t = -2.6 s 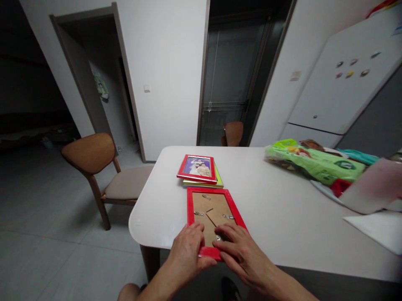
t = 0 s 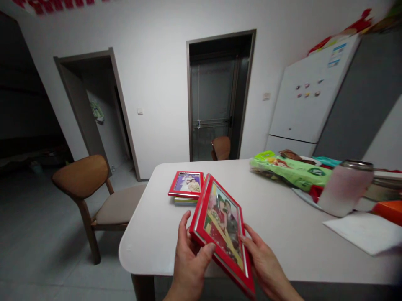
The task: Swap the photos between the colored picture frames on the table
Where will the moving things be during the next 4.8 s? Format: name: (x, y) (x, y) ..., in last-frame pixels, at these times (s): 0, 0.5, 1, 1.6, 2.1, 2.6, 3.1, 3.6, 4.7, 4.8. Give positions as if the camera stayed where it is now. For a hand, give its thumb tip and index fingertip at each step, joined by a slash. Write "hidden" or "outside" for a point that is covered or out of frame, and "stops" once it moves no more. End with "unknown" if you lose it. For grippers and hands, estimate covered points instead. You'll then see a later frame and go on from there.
red picture frame with red-dress couple photo: (221, 226) (263, 218) (256, 218) (260, 221) stops
red picture frame for purple wedding photo: (188, 183) (188, 183) (188, 183) (189, 187) (185, 215) (180, 230) (179, 224) (198, 250) (202, 246) (202, 246)
purple wedding photo with cream printed back: (188, 182) (188, 182) (188, 182) (189, 187) (185, 215) (180, 229) (185, 227) hidden hidden hidden
left hand: (217, 247)/(196, 217) (257, 250)/(251, 225) (240, 243)/(232, 224) (185, 209)/(184, 210) (173, 230)/(170, 221) (167, 258)/(162, 241) (174, 268)/(169, 253) (214, 284)/(223, 264) (184, 253)/(181, 231) (182, 252)/(180, 230)
right hand: (241, 231)/(237, 219) (279, 215)/(271, 210) (265, 211)/(260, 207) (198, 206)/(194, 202) (202, 243)/(196, 226) (191, 250)/(183, 230) (196, 232)/(194, 207) (217, 230)/(207, 224) (218, 237)/(212, 227) (216, 236)/(210, 229)

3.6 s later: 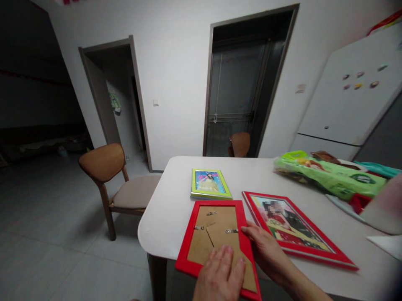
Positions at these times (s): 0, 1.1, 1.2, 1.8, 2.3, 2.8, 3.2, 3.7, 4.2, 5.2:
brown backing board with metal clips: (218, 240) (219, 238) (219, 238) (214, 238) (216, 239) (216, 240) (216, 239) (216, 238) (208, 230) (180, 228)
left hand: (236, 277)/(247, 260) (202, 243)/(199, 222) (200, 241)/(198, 221) (198, 241)/(194, 220) (198, 242)/(194, 220) (199, 242)/(195, 219) (198, 241)/(195, 219) (199, 240)/(195, 219) (196, 223)/(196, 224) (169, 218)/(167, 225)
right hand: (240, 225)/(228, 218) (237, 233)/(230, 222) (235, 231)/(228, 224) (204, 228)/(201, 230) (206, 219)/(203, 218) (213, 236)/(204, 223) (222, 262)/(214, 258) (220, 244)/(214, 229) (214, 237)/(207, 220) (231, 234)/(228, 227)

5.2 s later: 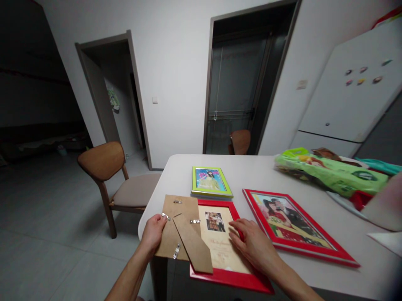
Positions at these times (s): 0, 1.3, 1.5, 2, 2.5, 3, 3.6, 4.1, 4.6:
brown backing board with metal clips: (182, 227) (192, 227) (193, 228) (194, 227) (171, 223) (173, 227) stops
left hand: (170, 216)/(168, 224) (182, 220)/(183, 220) (184, 222)/(185, 221) (186, 223)/(185, 221) (161, 217)/(157, 223) (161, 218)/(158, 223) (159, 219)/(155, 219) (159, 219)/(155, 218) (169, 224)/(166, 211)
right hand: (232, 232)/(229, 226) (219, 233)/(212, 220) (218, 236)/(212, 219) (218, 238)/(210, 227) (238, 230)/(233, 223) (240, 232)/(235, 224) stops

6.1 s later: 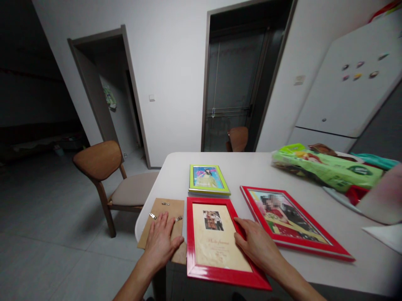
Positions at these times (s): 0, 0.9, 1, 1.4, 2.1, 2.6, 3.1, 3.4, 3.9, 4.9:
brown backing board with metal clips: (164, 227) (154, 227) stops
purple wedding photo with cream printed back: (217, 233) (221, 236) (221, 236) (224, 236) (212, 224) (186, 229) (188, 231) (189, 231) (187, 230) (223, 227)
left hand: (181, 237)/(174, 218) (181, 236)/(176, 219) (181, 236)/(177, 219) (189, 241)/(186, 222) (221, 254)/(225, 225) (170, 245)/(165, 225) (175, 252)/(172, 230) (185, 269)/(190, 237) (181, 256)/(192, 235) (195, 236)/(194, 222)
right hand: (238, 231)/(234, 218) (245, 231)/(244, 210) (245, 230)/(244, 211) (246, 229)/(244, 213) (235, 221)/(242, 206) (243, 227)/(244, 214) (243, 228)/(243, 216) (243, 230)/(241, 219) (243, 231)/(240, 220) (240, 219)/(232, 209)

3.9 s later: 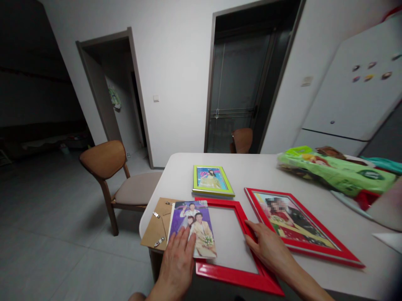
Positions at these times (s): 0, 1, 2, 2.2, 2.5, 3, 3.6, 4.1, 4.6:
red picture frame for purple wedding photo: (228, 238) (227, 240) (225, 233) (224, 234) (224, 235) (225, 237) (225, 237) (223, 230) (222, 230)
brown backing board with metal clips: (161, 223) (161, 223) (161, 223) (161, 223) (161, 223) (161, 232) (194, 227) (221, 226) (219, 225)
purple wedding photo with cream printed back: (192, 229) (228, 227) (225, 230) (224, 229) (222, 231) (224, 233) (224, 211) hidden hidden
left hand: (185, 255)/(196, 234) (200, 235)/(199, 222) (212, 272)/(209, 236) (213, 274)/(208, 237) (214, 275)/(209, 240) (168, 268)/(170, 231) (193, 252)/(190, 229) (214, 257)/(216, 246) (225, 279)/(216, 250)
right hand: (247, 232)/(244, 222) (245, 220)/(237, 210) (235, 219)/(223, 209) (233, 217)/(231, 215) (226, 220)/(237, 220) (195, 234)/(192, 222) (220, 244)/(207, 219) (244, 252)/(231, 233) (236, 224)/(230, 222)

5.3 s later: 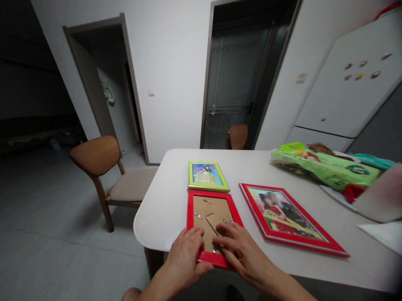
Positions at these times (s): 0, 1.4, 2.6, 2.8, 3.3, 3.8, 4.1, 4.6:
red picture frame for purple wedding photo: (215, 226) (217, 228) (218, 226) (212, 208) (205, 225) (211, 235) (211, 236) (234, 230)
purple wedding photo with cream printed back: hidden hidden hidden hidden (206, 224) (210, 232) (210, 233) (234, 228)
left hand: (212, 272)/(207, 250) (211, 278)/(207, 248) (219, 274)/(225, 252) (214, 243)/(209, 230) (193, 242)/(179, 219) (191, 267)/(186, 244) (187, 271)/(179, 236) (220, 274)/(209, 234)
right hand: (225, 246)/(214, 242) (204, 209)/(200, 208) (245, 206)/(240, 204) (228, 218)/(226, 209) (222, 230)/(217, 218) (228, 236)/(220, 226) (234, 243)/(230, 228) (270, 248)/(260, 223)

